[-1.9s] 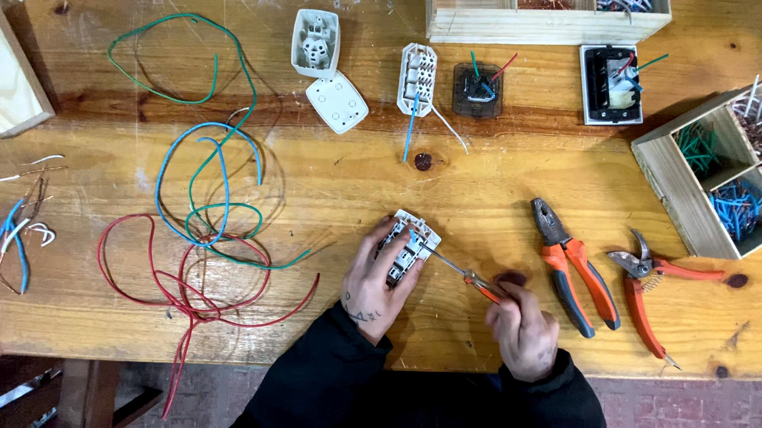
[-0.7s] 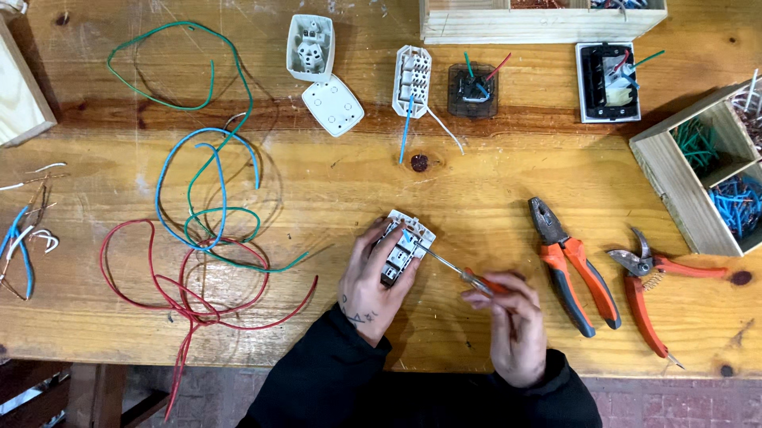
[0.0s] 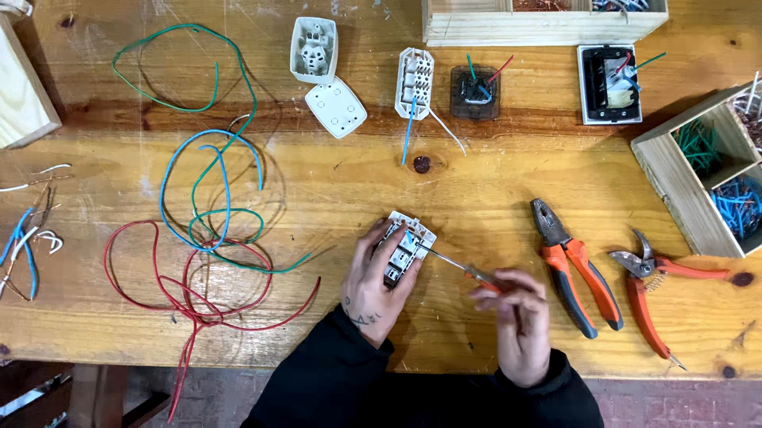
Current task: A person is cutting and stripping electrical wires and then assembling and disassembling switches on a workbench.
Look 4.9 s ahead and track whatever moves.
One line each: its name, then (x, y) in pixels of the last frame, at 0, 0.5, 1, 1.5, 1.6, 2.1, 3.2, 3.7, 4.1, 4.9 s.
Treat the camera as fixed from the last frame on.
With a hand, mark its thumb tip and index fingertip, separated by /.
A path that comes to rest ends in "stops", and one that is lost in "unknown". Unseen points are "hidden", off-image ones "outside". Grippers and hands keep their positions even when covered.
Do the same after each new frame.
orange-handled screwdriver: (472, 273) (471, 279) (473, 277) (470, 280) (465, 282) (467, 294) (458, 287) stops
right hand: (504, 305)/(503, 300) (501, 303)/(501, 271) (509, 297)/(498, 286) (498, 301)/(495, 300) (485, 306)/(482, 303) (488, 308)/(487, 291) (461, 302)/(464, 283) (471, 301)/(475, 280) (464, 300)/(472, 287) (459, 292)/(471, 286)

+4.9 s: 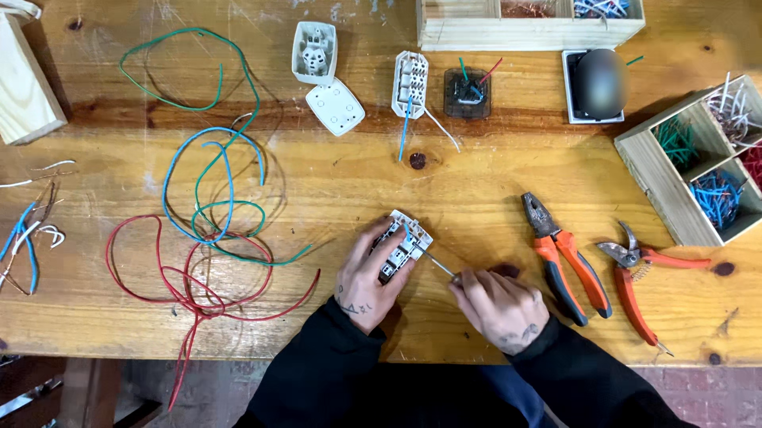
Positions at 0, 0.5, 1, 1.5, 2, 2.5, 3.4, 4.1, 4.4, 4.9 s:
white triple switch module: (401, 245) (399, 244) (400, 245) (400, 242) (400, 240) (398, 240) (401, 237) (442, 236) (436, 243) (429, 245)
orange-handled screwdriver: (454, 277) (452, 273) (450, 274) (458, 276) (450, 278) (454, 278) (462, 291) (512, 249) stops
left hand: (410, 257)/(403, 229) (409, 256)/(400, 228) (409, 256)/(402, 228) (409, 254)/(399, 225) (407, 253)/(389, 214) (403, 258)/(387, 217) (410, 259)/(379, 210) (444, 278)/(432, 230) (406, 291)/(402, 271) (189, 213)/(190, 199)
right hand: (453, 282)/(465, 276) (457, 286)/(460, 275) (452, 285)/(457, 271) (459, 289)/(466, 268) (448, 287)/(456, 275) (461, 270)/(462, 288) (464, 280)/(452, 296) (515, 282)/(511, 259) (508, 277)/(512, 254) (496, 278)/(508, 254)

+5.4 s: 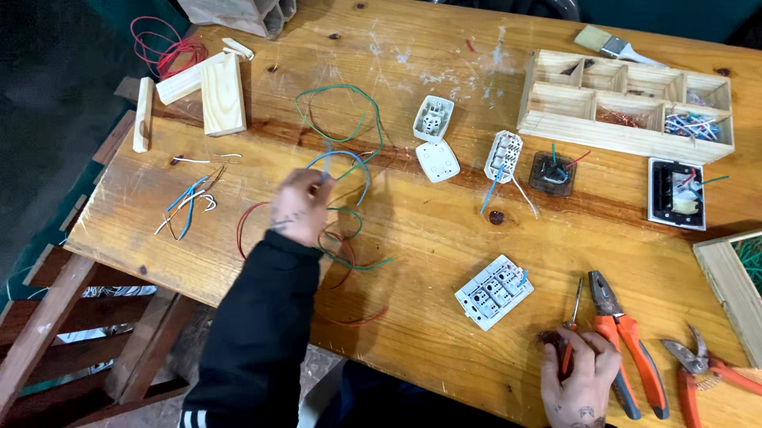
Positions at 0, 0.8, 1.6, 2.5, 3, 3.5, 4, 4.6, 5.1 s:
long blue wire: (333, 166) (286, 119) (462, 357) (458, 312) (452, 311) (449, 305) (453, 309) (452, 301) (462, 353)
orange and grey combination pliers: (617, 329) (617, 329) (619, 333) (625, 409) (538, 420) (531, 421) (510, 418) outside outside
left hand: (330, 181)/(327, 183) (304, 194)/(294, 201) (420, 405)/(422, 405) (455, 392)/(476, 378) (474, 400)/(485, 381) (476, 410)/(489, 387) (462, 413)/(474, 401) (441, 418)/(445, 416) (459, 387)/(495, 427)
right hand: (548, 349)/(565, 329) (549, 350)/(564, 332) (589, 374)/(630, 367) outside outside outside outside outside outside

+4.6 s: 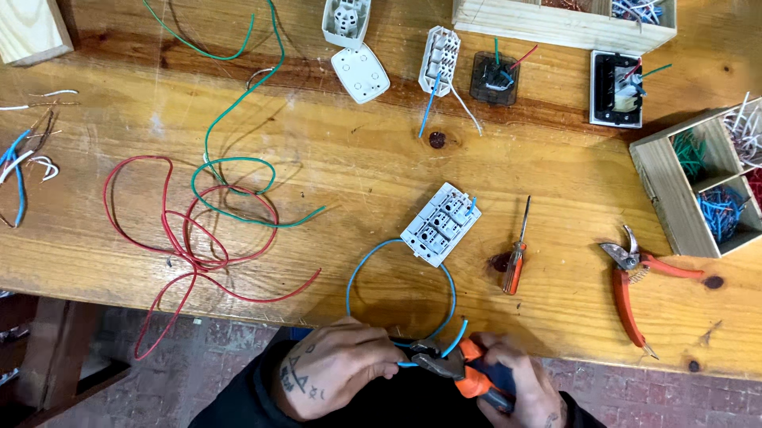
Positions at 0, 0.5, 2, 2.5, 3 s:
long blue wire: (395, 241) (412, 292) hidden hidden hidden
orange and grey combination pliers: (467, 371) (440, 413) hidden (565, 327) (672, 338)
left hand: (398, 369)/(401, 366) (413, 331)/(452, 356) unknown
right hand: (479, 388)/(484, 360) (432, 417)/(421, 389) unknown

